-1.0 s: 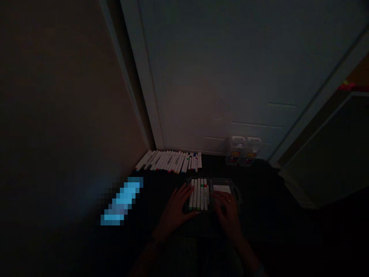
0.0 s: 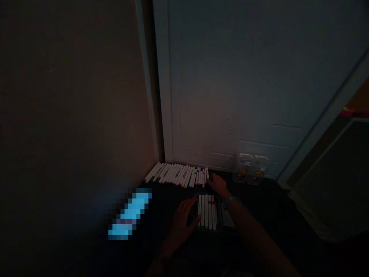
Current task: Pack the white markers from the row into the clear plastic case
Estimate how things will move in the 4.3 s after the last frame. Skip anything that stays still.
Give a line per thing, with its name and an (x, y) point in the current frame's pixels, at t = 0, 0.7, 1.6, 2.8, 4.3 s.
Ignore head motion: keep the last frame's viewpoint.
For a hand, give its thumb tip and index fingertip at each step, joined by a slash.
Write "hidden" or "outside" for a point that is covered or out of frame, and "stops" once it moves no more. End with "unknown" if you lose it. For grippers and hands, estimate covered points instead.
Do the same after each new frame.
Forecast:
white marker: (207, 175) (217, 192) stops
left hand: (197, 215)/(198, 199) (204, 187)/(204, 178) (202, 191)/(203, 194) (202, 192)/(203, 193) (206, 194)/(206, 192)
right hand: (209, 179)/(212, 179) (225, 194)/(222, 192) (230, 195)/(225, 193) stops

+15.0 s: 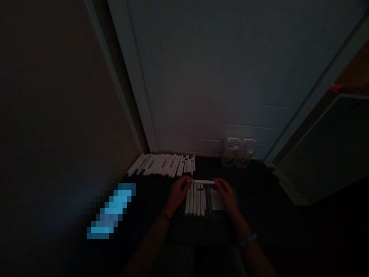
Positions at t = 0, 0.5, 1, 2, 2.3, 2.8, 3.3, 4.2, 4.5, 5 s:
white marker: (202, 182) (202, 183) (203, 186) (203, 182) (203, 183) (202, 182) (202, 184) (207, 196) stops
left hand: (191, 181)/(193, 181) (193, 184)/(195, 183) (192, 183)/(191, 190) (193, 183)/(196, 182) (193, 183)/(195, 185) (192, 182)/(194, 183) (190, 181)/(190, 188) (199, 193)/(203, 186) (201, 196)/(205, 185) (203, 201)/(209, 191)
right hand: (217, 182)/(214, 180) (218, 182)/(214, 182) (218, 182)/(215, 186) (217, 182)/(214, 184) (218, 182)/(215, 187) (217, 183)/(214, 179) (214, 187)/(211, 183) (212, 213)/(209, 205) (207, 216)/(205, 207) (209, 215)/(206, 207)

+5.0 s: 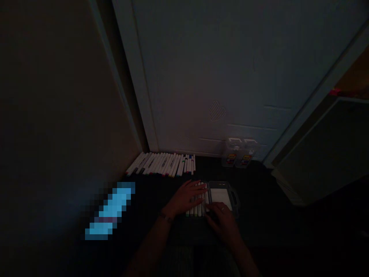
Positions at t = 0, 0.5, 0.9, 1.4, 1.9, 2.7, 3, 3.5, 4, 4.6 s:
right hand: (209, 215)/(206, 207) (209, 215)/(206, 207) (209, 215)/(207, 206) (209, 215)/(207, 206) (210, 214)/(207, 205) (211, 213)/(207, 206) (211, 214)/(207, 207) (209, 214)/(206, 207) (208, 214)/(205, 205) (210, 208)/(209, 196)

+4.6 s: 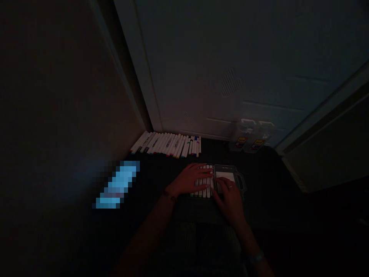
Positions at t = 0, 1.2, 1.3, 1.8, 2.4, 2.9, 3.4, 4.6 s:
left hand: (208, 187)/(215, 176) (208, 187)/(215, 176) (208, 188)/(214, 174) (208, 190)/(213, 172) (208, 191)/(214, 177) (208, 186)/(214, 177) (195, 161)/(199, 158) (199, 167)/(203, 163)
right hand: (215, 190)/(215, 179) (215, 190)/(214, 179) (215, 190)/(214, 179) (215, 190)/(213, 180) (216, 189)/(212, 180) (217, 189)/(212, 180) (213, 195)/(209, 182) (208, 198)/(205, 184)

